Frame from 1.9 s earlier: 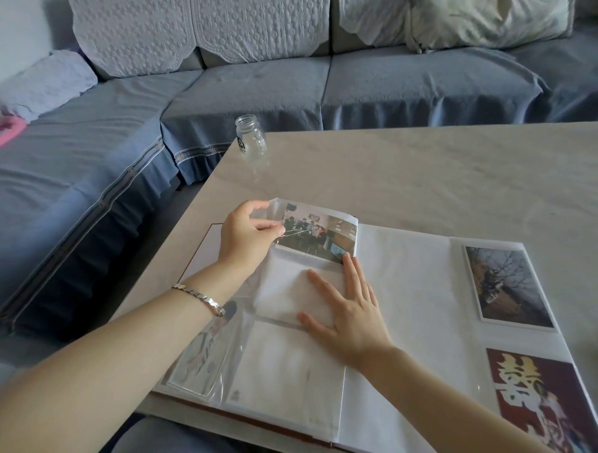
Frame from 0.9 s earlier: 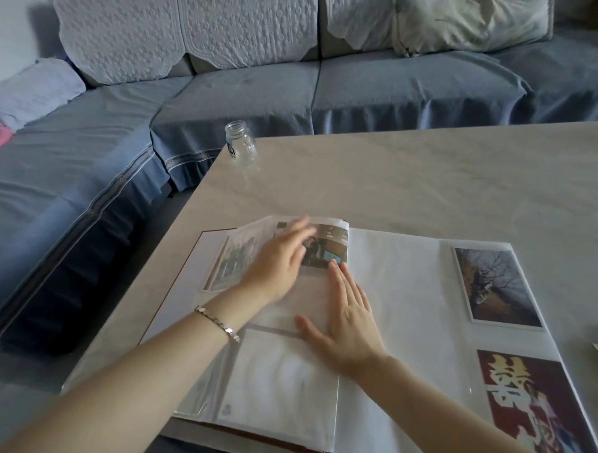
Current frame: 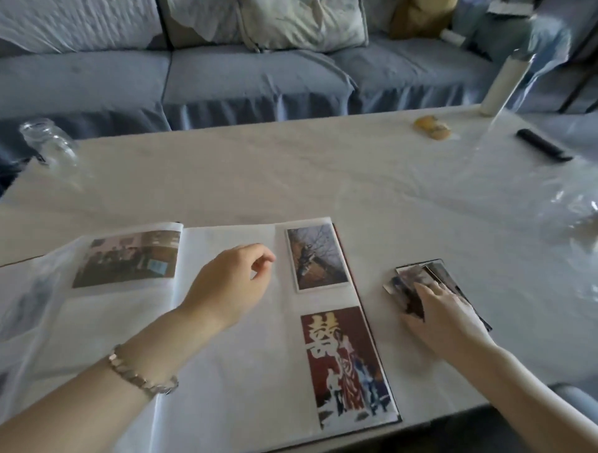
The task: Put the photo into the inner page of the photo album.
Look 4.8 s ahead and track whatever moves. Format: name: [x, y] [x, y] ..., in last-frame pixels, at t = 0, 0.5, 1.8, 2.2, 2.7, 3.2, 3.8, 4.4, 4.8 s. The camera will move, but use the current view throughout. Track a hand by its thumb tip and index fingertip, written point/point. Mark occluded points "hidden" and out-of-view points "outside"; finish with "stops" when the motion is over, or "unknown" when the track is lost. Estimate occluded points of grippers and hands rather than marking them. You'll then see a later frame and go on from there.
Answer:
photo album with clear sleeves: [170, 336] [170, 336] [170, 336] [170, 336] [170, 336] [170, 336] [169, 342] [165, 341] [159, 344]
horse rider photo: [413, 283] [424, 281] [36, 293] outside outside outside [35, 334] [83, 319] [78, 320]
left hand: [267, 258]/[275, 257] [300, 272]/[315, 276] [4, 309]/[1, 314] outside outside outside outside/[12, 318] [62, 319]/[25, 295] [47, 293]/[36, 284]
right hand: [399, 308]/[407, 283] [423, 290]/[421, 297] [123, 348]/[139, 290] [129, 342]/[157, 315] [117, 351]/[149, 311] [113, 365]/[141, 305] [120, 359]/[139, 304] [141, 344]/[140, 301] [159, 324]/[157, 288]

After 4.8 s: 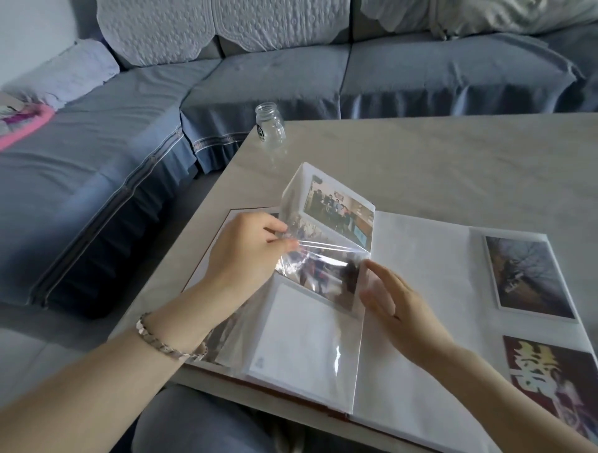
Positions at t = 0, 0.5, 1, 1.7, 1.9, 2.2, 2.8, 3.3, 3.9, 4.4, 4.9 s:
photo of person by a pavilion: hidden hidden hidden hidden hidden hidden hidden outside outside [572, 302] [268, 234]
left hand: [299, 238]/[290, 229] [296, 240]/[288, 220] [298, 244]/[294, 208] [306, 248]/[303, 218] [297, 244]/[294, 220] [296, 245]/[293, 210] [285, 248]/[287, 224] [329, 277]/[308, 255] [492, 303]/[514, 316] [510, 300]/[495, 287] [246, 221]/[240, 223]
right hand: [360, 291]/[359, 258] [365, 292]/[361, 263] [367, 298]/[365, 267] [365, 303]/[363, 268] [364, 304]/[362, 269] [365, 304]/[363, 270] [365, 305]/[360, 274] [385, 316]/[374, 288] outside [565, 324]/[540, 303] [356, 303]/[364, 249]

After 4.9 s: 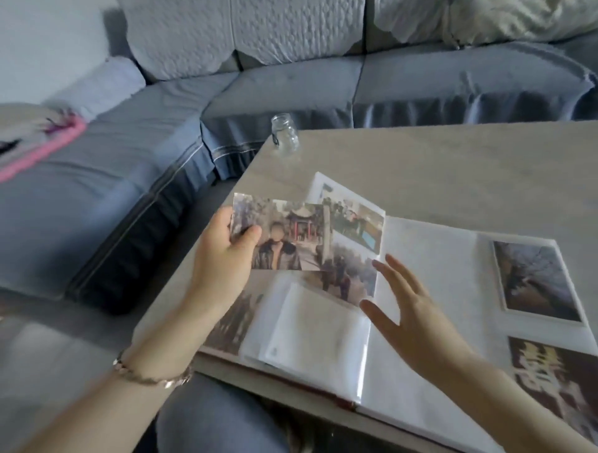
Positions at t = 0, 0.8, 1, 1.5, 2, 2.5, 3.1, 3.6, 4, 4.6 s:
photo album with clear sleeves: [374, 308] [366, 311] [352, 308] [367, 307] stops
photo of person by a pavilion: [278, 234] [185, 230] [169, 225] [222, 280] [232, 302] [237, 322] [278, 333] [281, 326] [300, 336] [307, 341]
left hand: [259, 223]/[254, 225] [163, 231]/[159, 223] [148, 227]/[141, 221] [199, 273]/[200, 269] [211, 289]/[212, 286] [221, 314]/[231, 303] [277, 320]/[269, 310] [278, 314]/[248, 276] [277, 303]/[276, 297] [281, 310]/[270, 271]
right hand: [358, 300]/[367, 251] [251, 349]/[254, 313] [218, 319]/[230, 289] [282, 299]/[275, 277] [307, 302]/[302, 278] [308, 301]/[303, 279] [316, 292]/[305, 275] [351, 290]/[349, 270] [353, 295]/[350, 269] [354, 298]/[350, 271]

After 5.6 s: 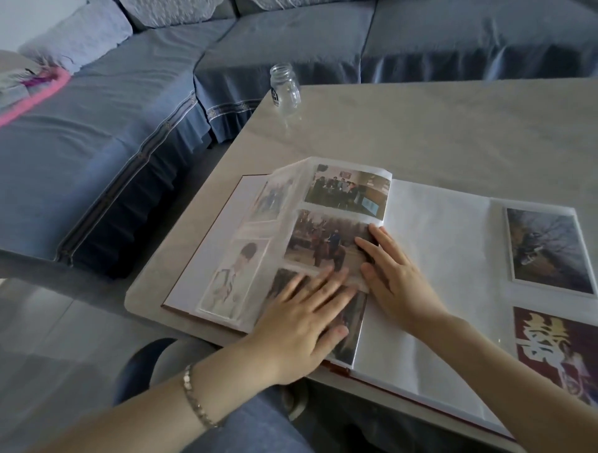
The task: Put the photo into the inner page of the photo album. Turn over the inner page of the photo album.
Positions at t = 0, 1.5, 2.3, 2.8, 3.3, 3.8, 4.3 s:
photo album with clear sleeves: [372, 276] [372, 276] [372, 276] [379, 265] [381, 266] [391, 266] [372, 271]
left hand: [348, 323]/[356, 274] outside outside/[552, 250] [536, 266]/[562, 225] [551, 269]/[540, 229] [562, 266]/[548, 262] [453, 262]/[460, 230]
right hand: [360, 261]/[353, 235] outside outside outside outside [576, 309]/[556, 286] outside

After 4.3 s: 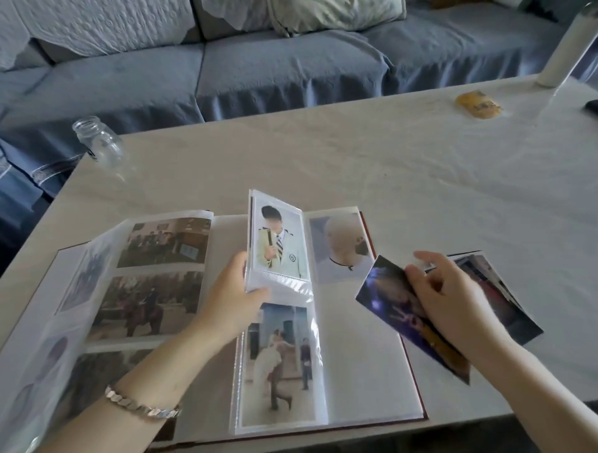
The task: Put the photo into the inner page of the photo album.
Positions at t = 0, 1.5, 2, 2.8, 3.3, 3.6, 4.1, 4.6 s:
purple peace-sign portrait photo: [411, 316] [274, 303] [296, 327] [305, 350] [299, 348] [301, 364] [299, 364] [324, 354]
left hand: [266, 285]/[266, 253] [257, 292]/[260, 308] [284, 316]/[275, 339] [306, 352]/[286, 347] [277, 327]/[271, 329] [281, 342]/[272, 351] [288, 340]/[271, 313] [301, 319]/[290, 314]
right hand: [404, 264]/[403, 249] [323, 349]/[354, 280] [342, 338]/[355, 281] [341, 329]/[351, 283] [341, 331]/[353, 284] [340, 332]/[353, 284] [333, 334]/[352, 285] [362, 332]/[354, 301]

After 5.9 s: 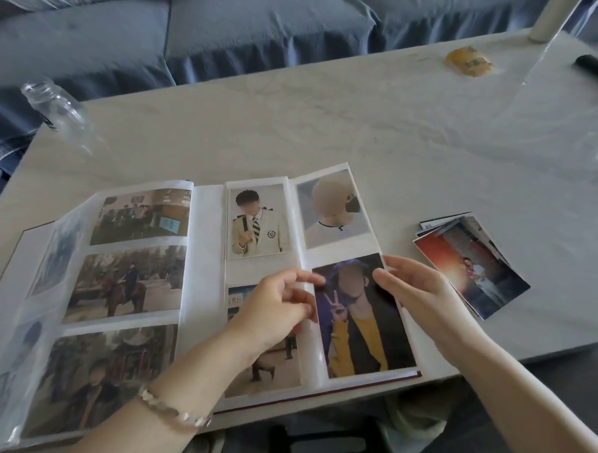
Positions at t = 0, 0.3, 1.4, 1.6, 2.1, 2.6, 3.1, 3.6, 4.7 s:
red-toned photo of adult holding child: [472, 266] [472, 266] [464, 240] [428, 249] [322, 273] [356, 197] [336, 184] [336, 186] [300, 214]
left hand: [313, 301]/[328, 285] [323, 217]/[311, 220] [303, 253]/[312, 243] [356, 236]/[361, 250] [309, 244]/[305, 239] [288, 225]/[257, 196] [267, 230]/[256, 191] [265, 233]/[258, 191] [270, 228]/[256, 197]
right hand: [372, 270]/[367, 249] [329, 276]/[299, 263] [473, 260]/[465, 270] [406, 253]/[404, 254] [352, 261]/[342, 257] [386, 203]/[380, 202] [360, 197]/[355, 194] [361, 198]/[354, 195] [324, 216]/[324, 217]

